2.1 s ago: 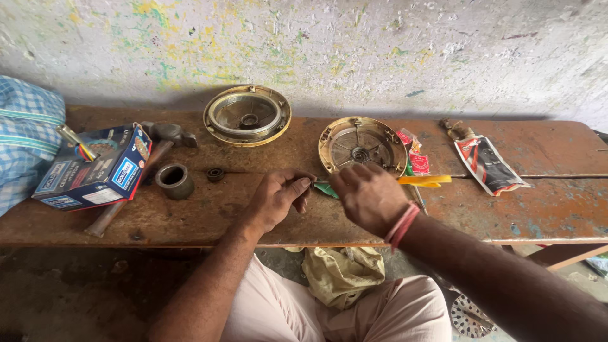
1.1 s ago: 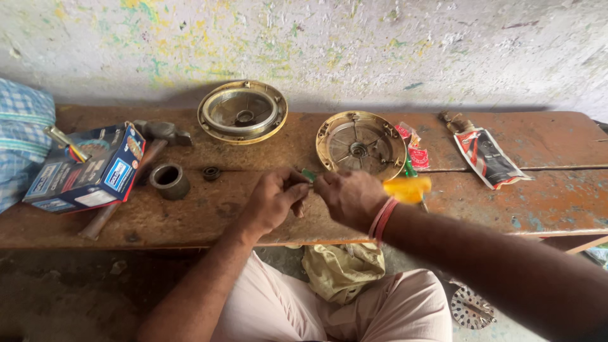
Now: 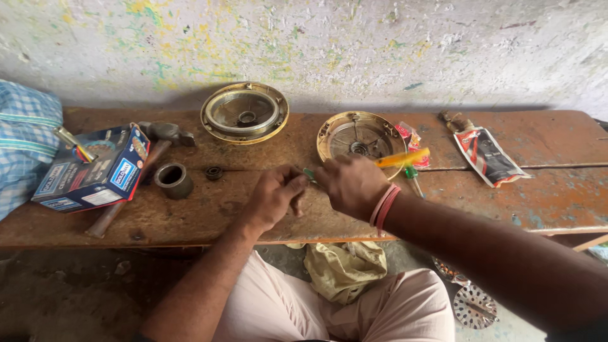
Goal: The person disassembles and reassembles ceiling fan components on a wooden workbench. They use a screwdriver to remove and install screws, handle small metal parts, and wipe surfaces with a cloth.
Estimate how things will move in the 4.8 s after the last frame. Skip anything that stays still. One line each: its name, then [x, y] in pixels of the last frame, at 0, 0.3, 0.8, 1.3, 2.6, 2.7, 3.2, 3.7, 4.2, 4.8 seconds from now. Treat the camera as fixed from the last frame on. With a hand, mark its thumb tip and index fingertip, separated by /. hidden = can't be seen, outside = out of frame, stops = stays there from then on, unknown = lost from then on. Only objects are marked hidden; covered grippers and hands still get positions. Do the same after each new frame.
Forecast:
yellow-handled scissors: [371, 166] [370, 195] [369, 173] [365, 167] [360, 168] [360, 168] [373, 203] [386, 197] stops
small metal bearing ring: hidden hidden hidden hidden hidden hidden [300, 177] [291, 177] [282, 178] hidden
left hand: [306, 179]/[307, 185] [309, 186]/[308, 186] [302, 183]/[306, 179] [304, 183]/[308, 181] [303, 180]/[305, 188] [304, 178]/[306, 189] [297, 182]/[299, 173] [300, 199]/[297, 187] [292, 180]/[291, 170] [339, 192]/[323, 198]
right hand: [328, 181]/[323, 174] [329, 192]/[325, 186] [332, 191]/[326, 181] [323, 197]/[319, 189] [317, 193]/[308, 182] [317, 200]/[315, 191] [344, 180]/[345, 176] [351, 206]/[347, 194] [350, 204]/[349, 192] [350, 202]/[352, 192]

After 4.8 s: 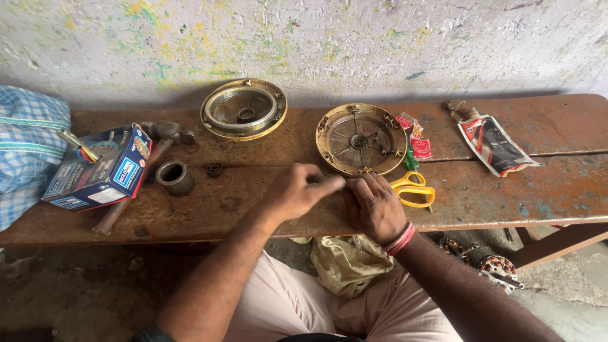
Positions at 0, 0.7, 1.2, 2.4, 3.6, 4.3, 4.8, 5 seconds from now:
yellow-handled scissors: [380, 188] [380, 188] [376, 188] [369, 154] [347, 184] [346, 173] [335, 193] [333, 181]
small metal bearing ring: hidden hidden [281, 169] [308, 171] hidden hidden hidden hidden
left hand: [337, 184]/[321, 190] [297, 164]/[279, 183] [279, 163]/[294, 154] [301, 162]/[301, 183] [300, 167]/[300, 170] [285, 159]/[288, 167] [295, 167]/[295, 172] [287, 156]/[288, 170]
right hand: [347, 193]/[348, 183] [348, 191]/[351, 185] [348, 190]/[350, 182] [325, 182]/[322, 170] [323, 181]/[325, 175] [318, 180]/[322, 170] [313, 189]/[322, 201] [315, 183]/[317, 176]

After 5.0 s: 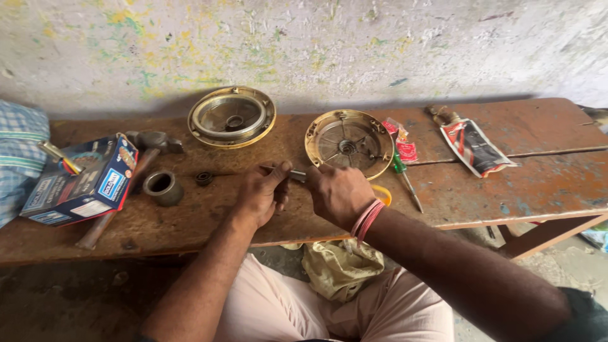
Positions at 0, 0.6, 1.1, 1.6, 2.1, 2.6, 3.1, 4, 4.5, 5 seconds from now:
yellow-handled scissors: [333, 185] [335, 185] [333, 187] [338, 183] [338, 183] [334, 184] [340, 186] [339, 211] [340, 210] [429, 163]
left hand: [287, 162]/[287, 176] [293, 161]/[295, 174] [292, 163]/[294, 169] [294, 160]/[292, 177] [296, 162]/[296, 177] [295, 164]/[299, 177] [300, 166]/[300, 176] [302, 180]/[306, 180] [306, 178]/[307, 178] [280, 157]/[285, 164]
right hand: [314, 188]/[316, 181] [312, 185]/[320, 179] [310, 187]/[321, 184] [314, 187]/[319, 182] [318, 187]/[320, 178] [316, 184]/[321, 178] [314, 176]/[326, 178] [318, 187]/[321, 210] [315, 191]/[323, 212] [402, 157]/[401, 155]

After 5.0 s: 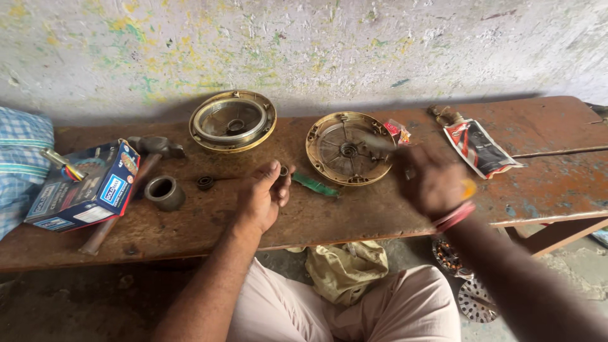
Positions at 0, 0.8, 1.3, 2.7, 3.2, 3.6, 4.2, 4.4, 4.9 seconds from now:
yellow-handled scissors: [423, 166] [469, 177] [463, 174] stops
small metal bearing ring: [283, 171] hidden hidden [241, 188] stops
left hand: [273, 164]/[279, 171] [289, 185]/[291, 175] [246, 190]/[246, 180] [367, 141]/[365, 132] [363, 146]/[362, 140] [232, 189]/[225, 185] [238, 181]/[229, 178] [298, 179]/[293, 174] [347, 151]/[347, 150]
right hand: [396, 161]/[395, 159] [439, 164]/[448, 163] [437, 163]/[447, 159] [440, 167]/[447, 165] [440, 165]/[447, 165] [436, 166]/[443, 164] [438, 167]/[446, 165] stops

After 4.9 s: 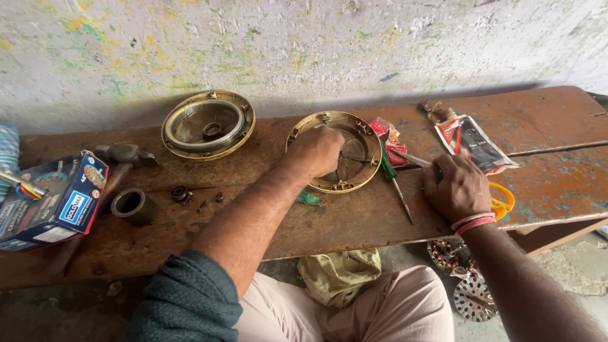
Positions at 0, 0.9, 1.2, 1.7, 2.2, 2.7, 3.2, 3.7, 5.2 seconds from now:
cream fan cover with ribbed interior: [333, 152] [333, 152] [333, 152] [333, 152] [328, 154] [311, 120] [265, 124] [277, 162] [316, 187]
green-handled screwdriver: [394, 182] [394, 182] [394, 182] [394, 182] [394, 182] [394, 182] [394, 182] [394, 182] [252, 138]
green plastic wrapper: [306, 198] [306, 198] [306, 198] [306, 198] [306, 198] [306, 198] [306, 198] [415, 143] [429, 148]
left hand: [330, 154]/[330, 153] [277, 172]/[270, 173] [223, 192]/[216, 188] [272, 185]/[267, 174] [331, 190]/[324, 185] [259, 105]/[271, 112] [228, 113]/[225, 117] [230, 148]/[231, 147] [268, 169]/[264, 168]
right hand: [427, 168]/[438, 167] [429, 170]/[438, 171] [427, 169]/[435, 170] [426, 168]/[435, 166] [427, 167]/[437, 165] [427, 169]/[437, 166] [334, 219]/[327, 201] [423, 153]/[425, 158] [256, 144]/[256, 129]

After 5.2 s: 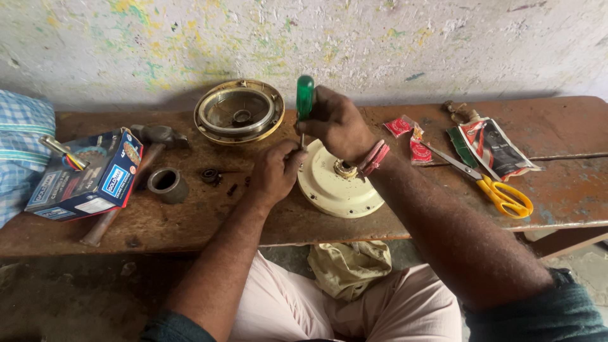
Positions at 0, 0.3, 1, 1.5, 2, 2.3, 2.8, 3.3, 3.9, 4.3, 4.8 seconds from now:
green-handled screwdriver: [303, 119] [304, 121] [307, 129] [307, 124] [304, 112] [300, 110] stops
left hand: [305, 153]/[300, 152] [308, 155]/[300, 155] [320, 173]/[301, 156] [309, 150]/[307, 143] [305, 147]/[304, 146] stops
right hand: [300, 126]/[302, 112] [296, 112]/[299, 80] [298, 74]/[297, 97] [295, 61]/[293, 92] [304, 69]/[300, 77] [313, 78]/[287, 78] [323, 80]/[295, 82] [300, 91]/[293, 82] [297, 91]/[292, 98] [289, 96]/[294, 99] [291, 103]/[295, 96]

